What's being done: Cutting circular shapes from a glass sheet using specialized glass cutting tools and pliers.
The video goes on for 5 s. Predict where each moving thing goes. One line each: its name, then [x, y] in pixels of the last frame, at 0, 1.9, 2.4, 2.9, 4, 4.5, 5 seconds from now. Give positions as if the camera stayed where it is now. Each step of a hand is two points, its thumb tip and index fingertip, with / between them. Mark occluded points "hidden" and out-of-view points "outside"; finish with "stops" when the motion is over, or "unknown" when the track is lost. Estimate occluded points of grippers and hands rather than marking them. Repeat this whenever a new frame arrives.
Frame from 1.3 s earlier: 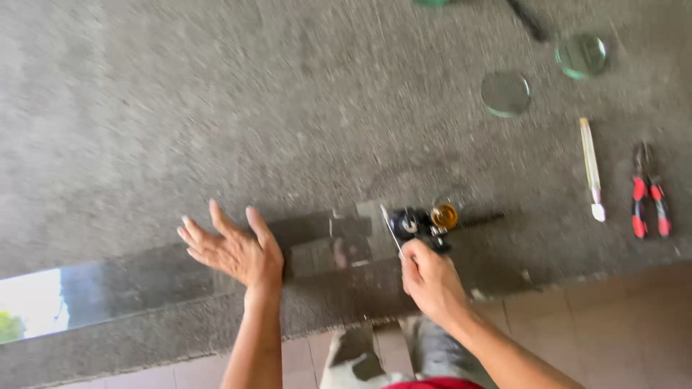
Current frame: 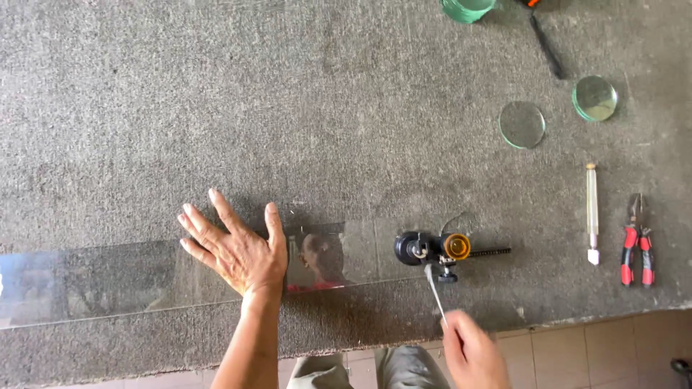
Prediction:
white oil swab stick: [436, 293] [540, 151] stops
black and orange circle cutter: [441, 250] [465, 258] [457, 273] [449, 286] [398, 254] [416, 249] [463, 240]
right hand: [449, 323]/[451, 320] [498, 273]/[512, 256] [487, 344]/[481, 342] [513, 289]/[524, 291] [390, 270]/[382, 227] [375, 248]/[376, 189] [485, 229]/[538, 208]

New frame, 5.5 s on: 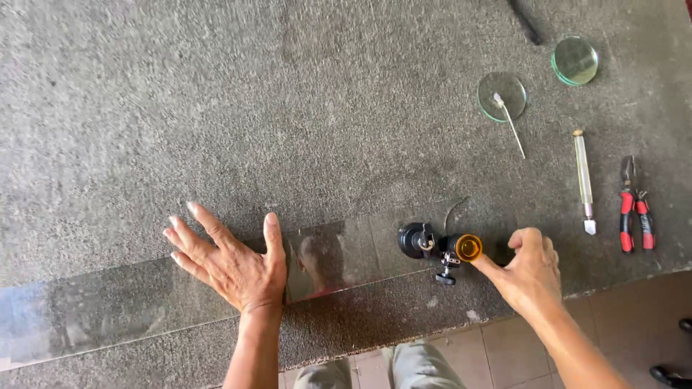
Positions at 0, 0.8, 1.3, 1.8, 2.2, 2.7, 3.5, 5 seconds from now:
black and orange circle cutter: [449, 246] [430, 257] [440, 248] [344, 115] [347, 104] stops
pen-style glass cutter: [584, 182] [584, 182] [584, 182] [550, 212] [470, 255] [501, 256] [492, 247] [458, 255]
left hand: [274, 217]/[190, 205] [418, 262]/[418, 227] [432, 267]/[424, 232] [340, 129]/[313, 125] [291, 184]/[234, 160] [277, 197]/[215, 172] [284, 198]/[222, 178] [279, 194]/[217, 174]
right hand: [474, 260]/[515, 245] [410, 253]/[422, 234] [545, 206]/[561, 201] [557, 234]/[567, 229] [486, 279]/[489, 269] [494, 280]/[504, 276] [464, 231]/[454, 225] [427, 231]/[438, 239]

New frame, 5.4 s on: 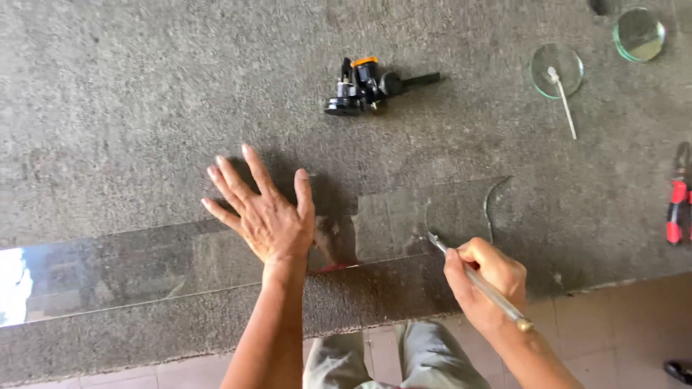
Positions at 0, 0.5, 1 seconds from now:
pen-style glass cutter: [480, 282] [533, 289] [514, 255]
long glass strip: [238, 254] [238, 254] [204, 226]
left hand: [299, 171]/[241, 146] [291, 174]/[230, 151] [360, 262]/[363, 254]
right hand: [451, 250]/[461, 260] [501, 263]/[500, 268] [491, 234]/[503, 248]

